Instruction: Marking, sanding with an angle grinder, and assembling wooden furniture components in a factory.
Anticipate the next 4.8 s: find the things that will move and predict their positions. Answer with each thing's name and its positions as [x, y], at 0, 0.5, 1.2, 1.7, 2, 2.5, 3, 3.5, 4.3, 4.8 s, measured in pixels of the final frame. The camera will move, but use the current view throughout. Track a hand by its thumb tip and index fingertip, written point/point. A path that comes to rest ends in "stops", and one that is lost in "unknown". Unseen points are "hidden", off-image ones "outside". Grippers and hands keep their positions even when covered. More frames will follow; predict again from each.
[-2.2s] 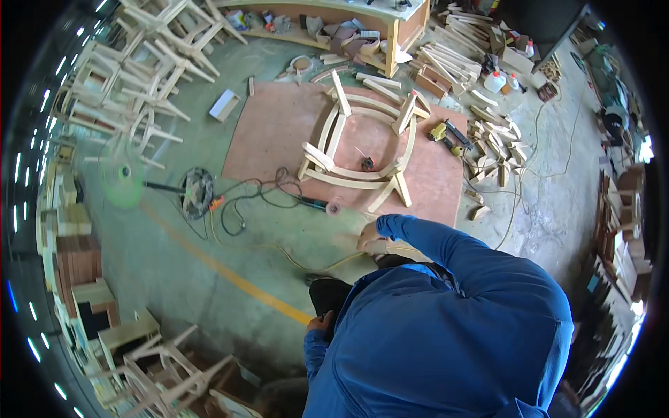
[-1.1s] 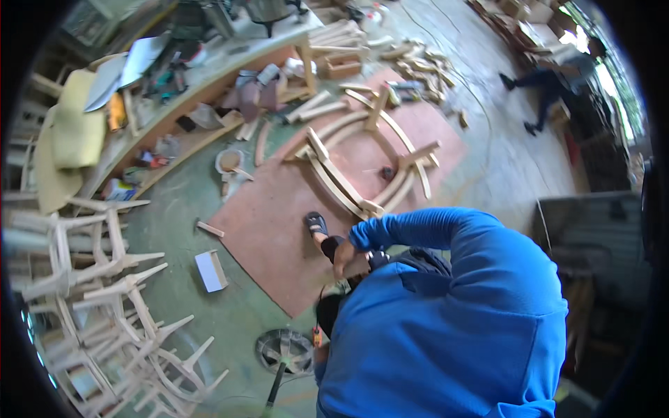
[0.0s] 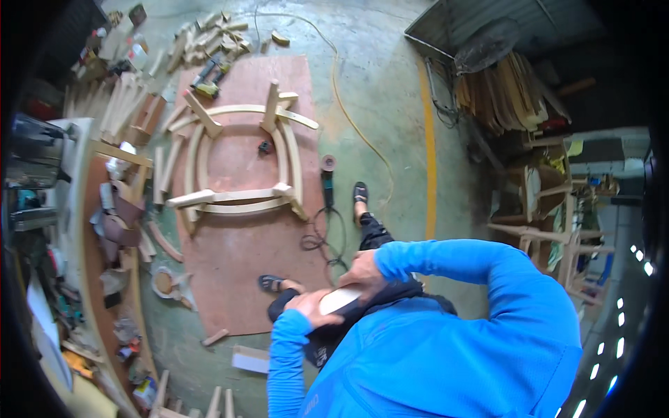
curved wooden piece: [340, 299] [338, 266] [382, 135] [346, 89] [326, 65] [292, 54] [268, 67] [268, 71] stops
teal angle grinder: [327, 183] [327, 183] [408, 113] [409, 80] [384, 55] [355, 29] [302, 29] [309, 25] [305, 35] [303, 37]
left hand: [341, 319]/[326, 293] [350, 276]/[338, 276] [400, 147]/[384, 147] [354, 90]/[351, 99] [332, 65]/[333, 72] [303, 49]/[298, 59] [270, 73]/[262, 69] [270, 77]/[263, 73] stops
right hand: [365, 301]/[343, 287] [320, 188]/[337, 182] [401, 118]/[400, 118] [406, 93]/[407, 88] [395, 67]/[391, 61] [361, 35]/[359, 36] [309, 33]/[304, 36] [311, 23]/[308, 27] [303, 34]/[302, 39] [301, 39]/[296, 39]

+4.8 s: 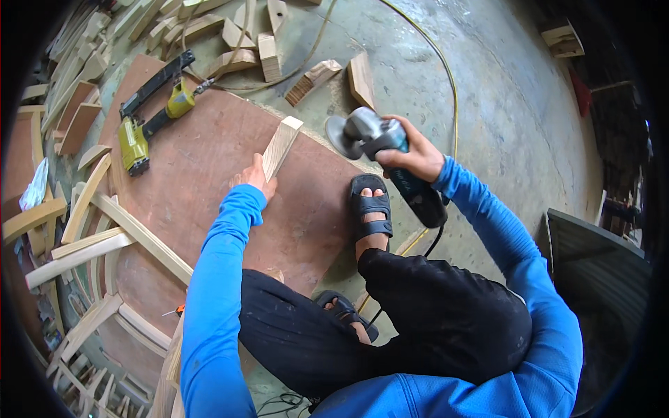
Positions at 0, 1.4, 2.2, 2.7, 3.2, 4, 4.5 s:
teal angle grinder: [393, 160] [364, 132] [330, 160] [352, 139] [336, 146] [331, 130] [329, 143]
right hand: [387, 157]/[381, 129] [350, 149]/[359, 105] [332, 181]/[323, 136] [349, 161]/[348, 113] [338, 169]/[334, 123] [333, 151]/[333, 103] [335, 165]/[328, 119]

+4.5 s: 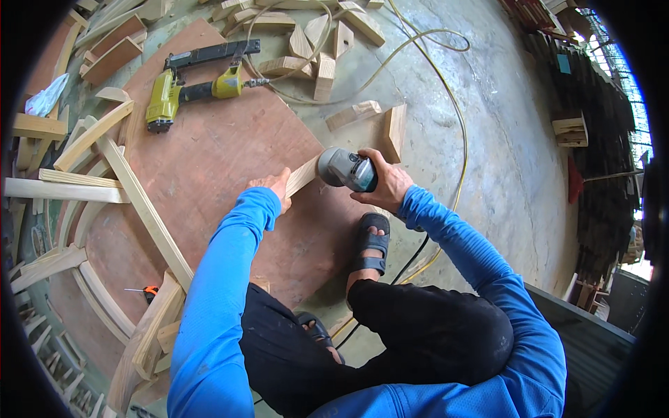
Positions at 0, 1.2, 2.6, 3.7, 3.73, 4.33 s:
teal angle grinder: [360, 175] [408, 191] [368, 172] [357, 183] [354, 184] [365, 174]
right hand: [359, 195]/[365, 153] [400, 188]/[403, 162] [361, 191]/[376, 153] [356, 199]/[366, 158] [353, 204]/[361, 162] [359, 194]/[369, 153]

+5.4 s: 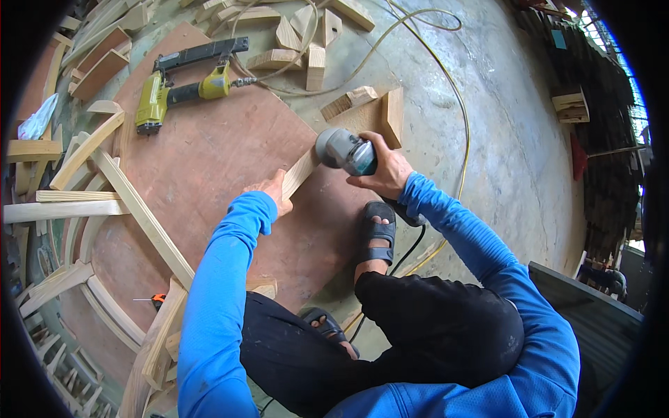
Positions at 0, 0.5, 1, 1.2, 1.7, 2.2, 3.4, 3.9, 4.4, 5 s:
teal angle grinder: [360, 159] [356, 163] [354, 164] [373, 153] [401, 182] [394, 181] [366, 181] [351, 181] [368, 162] [386, 174]
left hand: [283, 203]/[276, 180] [285, 205]/[276, 181] [283, 205]/[274, 180] [282, 204]/[276, 177] [288, 197]/[296, 182] [290, 206]/[290, 186] [282, 211]/[271, 189] stops
right hand: [352, 181]/[361, 137] [351, 184]/[359, 141] [348, 185]/[357, 142] [362, 176]/[377, 135] [392, 182]/[403, 150] [382, 193]/[396, 151] [360, 202]/[368, 160] [350, 203]/[353, 159] [363, 181]/[375, 141] [377, 193]/[389, 150]

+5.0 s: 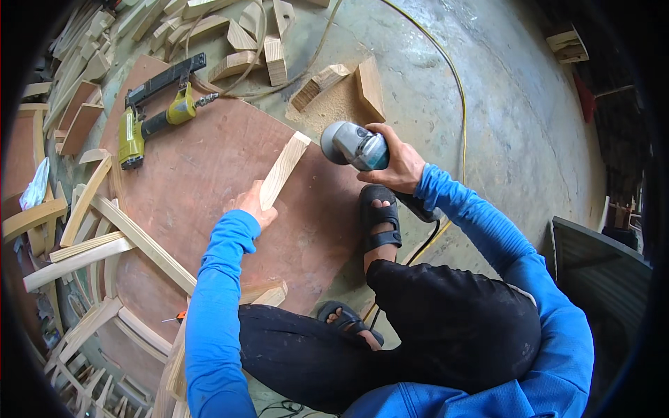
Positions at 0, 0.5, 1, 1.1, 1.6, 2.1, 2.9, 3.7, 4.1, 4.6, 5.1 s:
teal angle grinder: [370, 154] [339, 152] [341, 146] [337, 147] [321, 164] [330, 156] [318, 158] [325, 159] [336, 151] [335, 159] [390, 149]
left hand: [274, 212]/[262, 188] [272, 214]/[259, 191] [272, 214]/[260, 193] [271, 214]/[259, 194] [272, 214]/[258, 193] [272, 214]/[258, 193] [271, 214]/[258, 193] [272, 214]/[259, 193] [271, 213]/[258, 192] [270, 214]/[258, 192] [277, 212]/[276, 194]
right hand: [364, 176]/[369, 127] [334, 179]/[335, 131] [337, 171]/[341, 123] [335, 171]/[339, 124] [324, 188]/[321, 139] [329, 180]/[329, 131] [321, 183]/[317, 134] [325, 184]/[325, 136] [334, 175]/[339, 128] [336, 182]/[338, 135] [375, 153]/[387, 114]

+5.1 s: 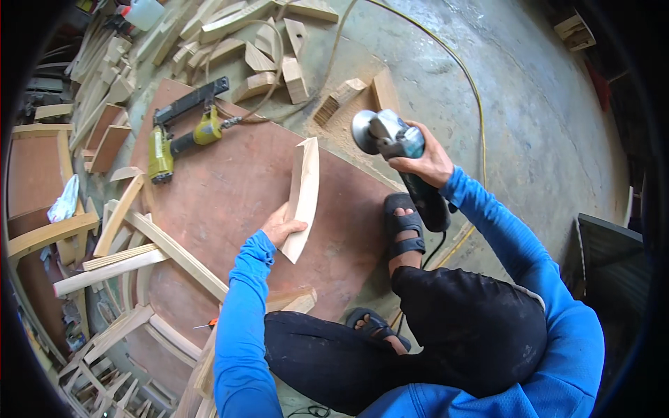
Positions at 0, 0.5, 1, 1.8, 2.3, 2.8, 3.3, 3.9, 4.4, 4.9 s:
curved wooden piece: [302, 199] [282, 184] [310, 160] [289, 176] [305, 172] [313, 191] [311, 197] stops
teal angle grinder: [408, 159] [412, 162] [421, 165] [423, 172] [418, 164] [406, 174] [376, 179] [377, 179] [382, 172] [369, 183]
left hand: [304, 224]/[303, 207] [290, 198]/[300, 194] [295, 176]/[313, 145] [295, 215]/[276, 180] [284, 215]/[293, 177] [302, 231]/[291, 196] [300, 238]/[288, 213] stops
right hand: [393, 164]/[403, 124] [400, 163]/[404, 132] [410, 162]/[415, 134] [418, 179]/[425, 137] [412, 182]/[416, 136] [402, 195]/[404, 144] [376, 202]/[370, 154] [377, 205]/[373, 157] [381, 197]/[381, 149] [373, 207]/[368, 159]

